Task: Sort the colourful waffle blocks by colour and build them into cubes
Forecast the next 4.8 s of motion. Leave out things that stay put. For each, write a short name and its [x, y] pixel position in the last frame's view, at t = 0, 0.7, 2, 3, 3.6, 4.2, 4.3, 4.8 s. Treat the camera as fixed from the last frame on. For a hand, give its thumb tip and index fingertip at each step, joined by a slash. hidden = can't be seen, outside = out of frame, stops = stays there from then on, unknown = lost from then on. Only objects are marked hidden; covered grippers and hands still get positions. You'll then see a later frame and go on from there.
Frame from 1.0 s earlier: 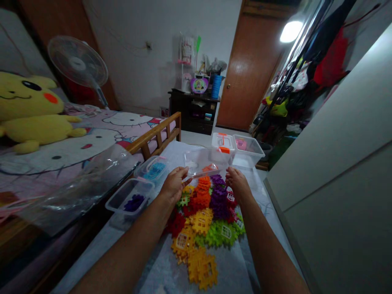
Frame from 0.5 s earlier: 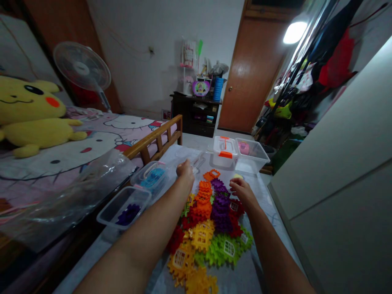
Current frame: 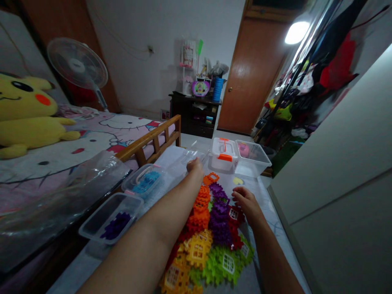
small clear lunch box: [147, 185] [147, 185] [147, 185] [169, 172] [205, 214] [204, 218] stops
clear lid with pink clips: [146, 180] [146, 180] [146, 180] [170, 168] [205, 208] [204, 210] stops
bunch of light blue waffle blocks: [147, 183] [147, 183] [147, 183] [171, 174] [205, 216] [203, 221] [202, 222] [201, 224]
left hand: [198, 156]/[199, 160] [207, 156]/[208, 158] [206, 191]/[206, 186] [169, 166]/[169, 168] [195, 199]/[190, 187] [185, 205]/[187, 209] [183, 205]/[186, 210] [178, 204]/[185, 208]
right hand: [233, 193]/[233, 192] [231, 195]/[232, 194] [209, 206]/[205, 202] [215, 208]/[212, 203] [225, 198]/[221, 202] [223, 202]/[221, 209] [224, 203]/[221, 209] [225, 204]/[223, 212]

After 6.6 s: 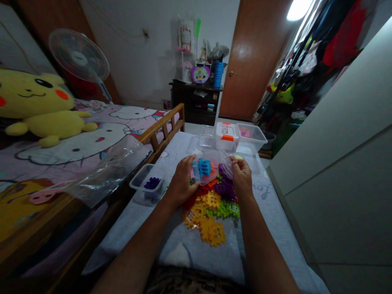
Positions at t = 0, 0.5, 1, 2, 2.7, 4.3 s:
small clear lunch box: [204, 170] [205, 173] [192, 162] [206, 176] [204, 175] [205, 169]
clear lid with pink clips: [226, 164] [232, 171] [231, 171] [207, 172] [204, 172] [205, 165]
bunch of light blue waffle blocks: [203, 167] [213, 181] stops
left hand: [196, 180]/[196, 157] [203, 182]/[215, 175] [187, 171]/[199, 156] [207, 190]/[198, 163] [193, 174]/[191, 163] [196, 164]/[195, 162]
right hand: [233, 160]/[231, 162] [236, 165]/[236, 168] [236, 166]/[235, 170] [220, 165]/[215, 164] [220, 168]/[226, 155] [219, 160]/[219, 152]

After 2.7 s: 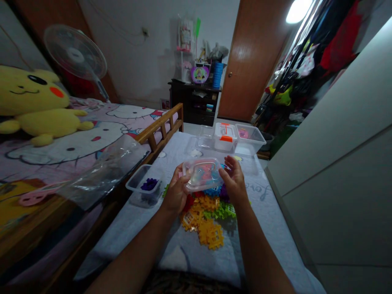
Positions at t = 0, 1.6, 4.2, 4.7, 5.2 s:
small clear lunch box: [203, 176] [204, 170] [190, 131] stops
clear lid with pink clips: [203, 173] [204, 167] [190, 127] stops
clear plastic tub: [146, 184] [146, 184] hidden [136, 179] [157, 169]
bunch of dark purple waffle blocks: [149, 185] [149, 185] hidden hidden [159, 170]
left hand: [191, 175]/[189, 164] [195, 165]/[194, 163] [193, 132]/[189, 129] [169, 179]/[166, 173] [168, 182]/[170, 182]
right hand: [219, 169]/[225, 156] [218, 161]/[218, 153] [206, 174]/[205, 167] [208, 179]/[207, 173] [209, 178]/[209, 167]

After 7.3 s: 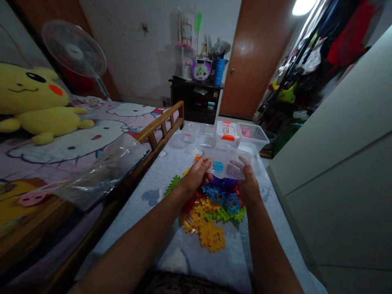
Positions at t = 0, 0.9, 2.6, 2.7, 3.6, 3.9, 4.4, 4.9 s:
clear plastic tub: [227, 163] hidden [177, 140] stops
bunch of dark purple waffle blocks: [221, 183] [221, 183] [221, 183] [221, 183] [221, 183] [208, 178] [212, 177] hidden
right hand: [247, 164]/[239, 157] [226, 171]/[227, 166] [232, 176]/[231, 174] [232, 176]/[231, 174] [224, 172]/[222, 171] [224, 175]/[225, 168] [214, 185]/[215, 169] [217, 179]/[215, 163]

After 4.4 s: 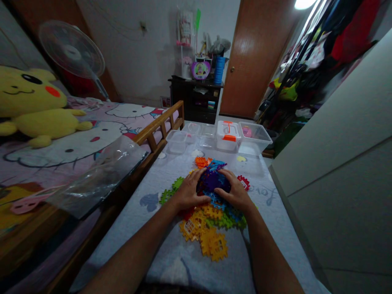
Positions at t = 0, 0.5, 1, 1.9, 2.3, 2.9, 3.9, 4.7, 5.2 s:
left hand: [210, 200]/[207, 170] [191, 191]/[187, 171] [197, 253]/[196, 199] [199, 204]/[196, 179] [211, 224]/[208, 194] [218, 223]/[225, 194] [199, 209]/[192, 182] [193, 203]/[191, 183] [190, 179]/[192, 165]
right hand: [215, 189]/[216, 171] [218, 182]/[216, 165] [204, 165]/[208, 157] [207, 181]/[203, 177] [242, 196]/[245, 183] [227, 196]/[234, 177] [194, 158]/[198, 151] [209, 181]/[203, 183] [236, 193]/[235, 179]

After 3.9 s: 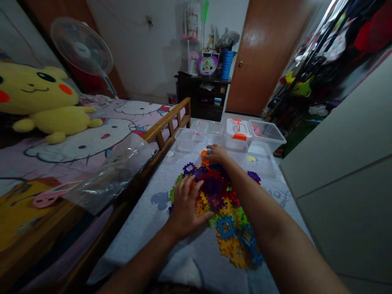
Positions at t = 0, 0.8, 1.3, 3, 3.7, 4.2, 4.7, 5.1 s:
pile of colourful waffle blocks: [214, 203] [219, 208] [224, 206] [214, 204] [216, 205] [215, 202] stops
left hand: [211, 210]/[203, 182] [204, 203]/[202, 183] [201, 179]/[203, 165] [239, 270]/[245, 234] [229, 231]/[231, 228] [219, 223]/[227, 220] [217, 236]/[225, 226] [214, 228]/[207, 200]
right hand: [203, 157]/[207, 149] [220, 181]/[214, 183] [248, 194]/[247, 180] [214, 175]/[217, 161] [242, 189]/[234, 180] [252, 264]/[256, 212] [245, 220]/[247, 193] [207, 198]/[215, 171]

